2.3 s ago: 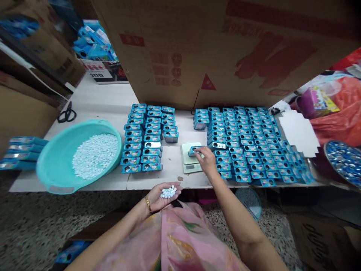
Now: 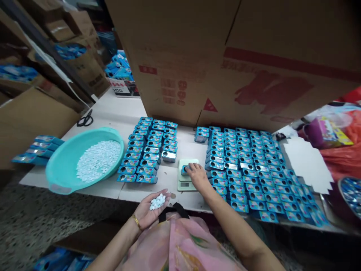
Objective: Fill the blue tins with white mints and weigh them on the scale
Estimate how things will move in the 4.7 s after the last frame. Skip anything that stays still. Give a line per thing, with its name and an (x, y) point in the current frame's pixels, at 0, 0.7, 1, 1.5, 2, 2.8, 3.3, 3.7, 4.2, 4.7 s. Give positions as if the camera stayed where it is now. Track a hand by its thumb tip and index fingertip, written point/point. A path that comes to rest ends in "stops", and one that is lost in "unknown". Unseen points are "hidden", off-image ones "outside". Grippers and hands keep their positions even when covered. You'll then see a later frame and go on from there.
handful of white mints: (157, 202) (147, 207) (145, 205) (168, 193) (166, 192) (167, 206) (173, 184) (169, 201) (169, 202) (166, 197)
left hand: (160, 195)/(166, 190) (154, 201)/(158, 199) (152, 199)/(155, 198) (172, 188)/(176, 186) (168, 187)/(174, 184) (172, 202)/(177, 198) (175, 180)/(181, 176) (174, 197)/(178, 192) (174, 199)/(181, 193) (171, 192)/(177, 186)
right hand: (190, 173)/(185, 170) (156, 206)/(157, 201) (155, 205)/(154, 200) (180, 190)/(177, 187) (192, 170)/(188, 167) (175, 208)/(174, 201) (189, 173)/(186, 172) (176, 200)/(172, 194) (181, 203)/(178, 201) (190, 171)/(186, 168)

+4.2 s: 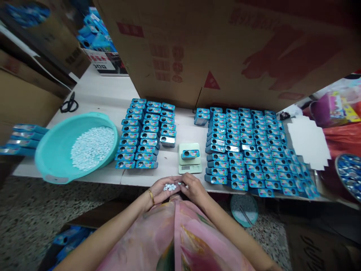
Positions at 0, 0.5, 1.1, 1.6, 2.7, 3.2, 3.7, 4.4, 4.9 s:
blue tin: (191, 154) (191, 154) (191, 154) (191, 154) (191, 154) (189, 154) (163, 146) stops
blue tin: (202, 117) (202, 117) (202, 117) (202, 117) (202, 117) (202, 117) (202, 117) (188, 142) (187, 154)
handful of white mints: (170, 187) (167, 182) (167, 188) (168, 182) (158, 186) (157, 186) (141, 190) (138, 189) (159, 184)
left hand: (175, 184)/(181, 177) (171, 177)/(177, 171) (172, 179)/(175, 180) (173, 174)/(177, 173) (163, 181)/(167, 174) (163, 179)/(165, 176) (146, 181)/(148, 177) (143, 182)/(146, 178) (164, 175)/(169, 171)
right hand: (182, 186)/(179, 185) (190, 156)/(185, 153) (175, 187)/(172, 184) (177, 181)/(174, 178) (211, 163)/(208, 160) (195, 159)/(193, 149) (169, 145)/(169, 140) (193, 145)/(189, 145) (165, 184)/(161, 175)

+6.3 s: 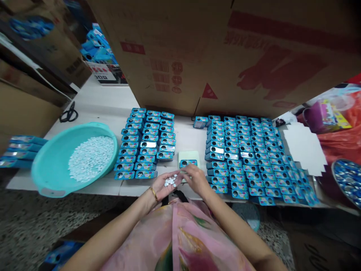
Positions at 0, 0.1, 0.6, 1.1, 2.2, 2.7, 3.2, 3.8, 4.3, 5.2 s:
handful of white mints: (170, 181) (170, 185) (165, 193) (169, 183) (165, 194) (165, 193) hidden hidden hidden hidden
left hand: (174, 174)/(179, 172) (174, 177)/(178, 176) (170, 184)/(174, 184) (171, 177)/(176, 174) (170, 186)/(175, 186) (169, 185)/(174, 185) (165, 179)/(165, 179) (172, 177)/(170, 174) (184, 167)/(182, 163) (177, 174)/(176, 175)
right hand: (182, 175)/(179, 170) (176, 187)/(172, 179) (169, 200)/(168, 195) (191, 166)/(187, 163) (182, 177)/(179, 175) (179, 187)/(174, 184) (186, 200)/(182, 199) (192, 201)/(188, 199) (197, 203)/(193, 201) (204, 174)/(199, 169)

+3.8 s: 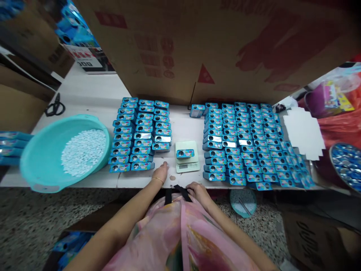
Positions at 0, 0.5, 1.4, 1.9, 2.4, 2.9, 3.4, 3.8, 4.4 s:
handful of white mints: hidden hidden hidden hidden (136, 195) (144, 191) (148, 187) (152, 184) (133, 195)
left hand: (170, 168)/(167, 165) (180, 157)/(178, 153) (173, 164)/(172, 166) (162, 158)/(164, 158) (140, 189)/(142, 183) (146, 184)/(149, 182) (170, 181)/(175, 173) (153, 181)/(156, 173) (135, 192)/(138, 183)
right hand: (189, 190)/(185, 188) (195, 191)/(190, 189) (200, 163)/(195, 158) (210, 172)/(205, 166) (191, 161)/(192, 145) (174, 173)/(171, 164) (171, 180)/(170, 178) (194, 155)/(192, 148) (188, 159)/(185, 149)

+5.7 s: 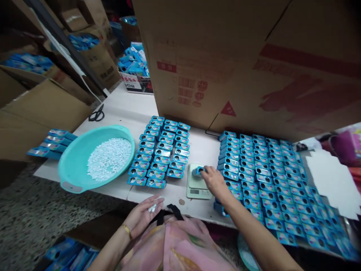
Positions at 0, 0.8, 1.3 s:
blue tin: (199, 172) (204, 180) (204, 180)
left hand: (154, 204)/(158, 195) (170, 198)/(178, 200) (184, 186)/(192, 187)
right hand: (206, 174)/(201, 172) (170, 216)/(170, 212) (195, 195)/(191, 191)

